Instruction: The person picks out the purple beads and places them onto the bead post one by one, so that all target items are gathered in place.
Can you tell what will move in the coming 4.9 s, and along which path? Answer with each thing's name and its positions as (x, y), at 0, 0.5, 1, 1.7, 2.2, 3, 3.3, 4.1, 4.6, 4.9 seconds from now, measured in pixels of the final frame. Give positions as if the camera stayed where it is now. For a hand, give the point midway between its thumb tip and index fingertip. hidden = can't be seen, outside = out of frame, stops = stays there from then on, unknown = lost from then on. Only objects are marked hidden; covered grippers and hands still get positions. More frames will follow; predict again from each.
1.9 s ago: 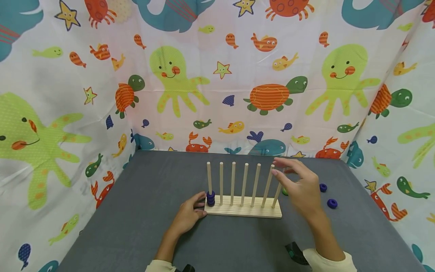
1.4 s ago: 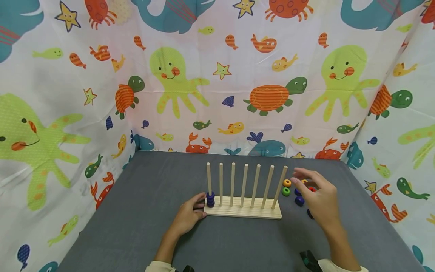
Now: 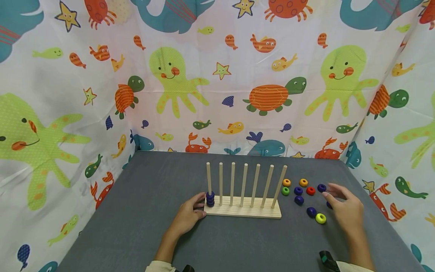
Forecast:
purple bead: (330, 205) (330, 205) (331, 203) (329, 205) (326, 198) (315, 188) (310, 183) (296, 167) (285, 162) (273, 162)
right hand: (325, 186) (331, 195) (331, 198) (328, 201) (326, 194) (313, 186) (308, 181) (296, 166) (285, 163) (274, 165)

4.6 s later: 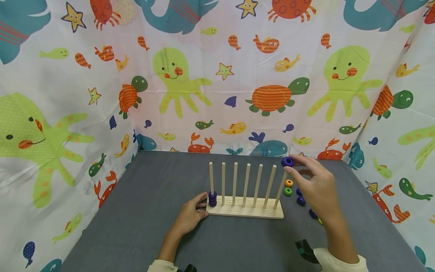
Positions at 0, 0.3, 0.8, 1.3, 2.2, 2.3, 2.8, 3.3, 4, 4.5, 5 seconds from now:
purple bead: (287, 162) (276, 163) (258, 166) (243, 166) (221, 164) (219, 164) (215, 163) (211, 162) (212, 191) stops
right hand: (288, 163) (277, 165) (260, 168) (245, 167) (223, 164) (221, 164) (217, 163) (213, 162) (224, 160) (249, 162) (275, 169)

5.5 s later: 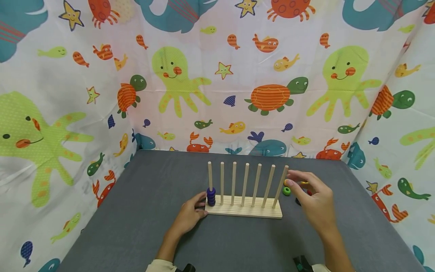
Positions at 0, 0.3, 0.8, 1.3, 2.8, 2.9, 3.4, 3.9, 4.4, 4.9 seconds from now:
purple bead: (312, 213) (312, 213) (312, 213) (312, 213) (313, 212) (313, 212) (312, 211) (311, 208) (307, 200) (302, 189)
right hand: (289, 177) (296, 180) (306, 184) (311, 188) (311, 207) (311, 207) (309, 209) (307, 205) (305, 198) (301, 187)

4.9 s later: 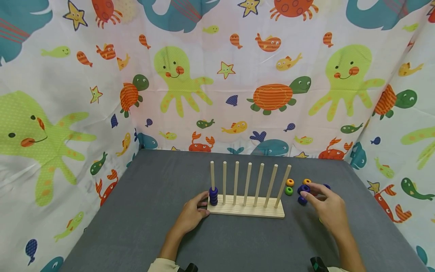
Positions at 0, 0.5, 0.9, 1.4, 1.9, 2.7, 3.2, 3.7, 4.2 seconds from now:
purple bead: (305, 189) (305, 177) (303, 168) (293, 165) (276, 164) (250, 163) (232, 162) (219, 164) (214, 162)
right hand: (304, 187) (306, 175) (304, 168) (294, 165) (277, 166) (251, 164) (234, 162) (221, 163) (216, 163)

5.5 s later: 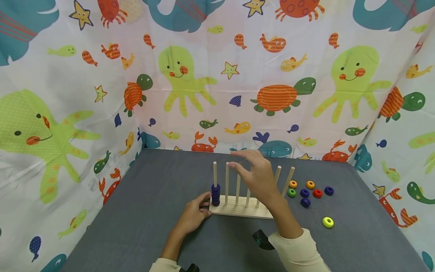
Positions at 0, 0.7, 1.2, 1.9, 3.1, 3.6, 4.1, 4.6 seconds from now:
right hand: (232, 159) (271, 157) (297, 162) (310, 172) (308, 189) (306, 194) (305, 198) (305, 200)

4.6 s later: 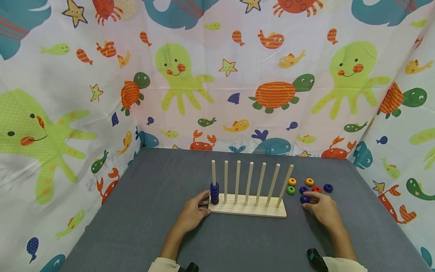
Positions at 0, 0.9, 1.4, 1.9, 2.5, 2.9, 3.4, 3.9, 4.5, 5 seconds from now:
purple bead: (304, 199) (303, 193) (302, 189) (302, 184) (300, 174) (301, 167) (293, 161) (278, 161) (257, 163) (235, 165)
right hand: (304, 198) (301, 190) (301, 188) (301, 182) (300, 172) (301, 166) (295, 161) (279, 162) (260, 165) (239, 165)

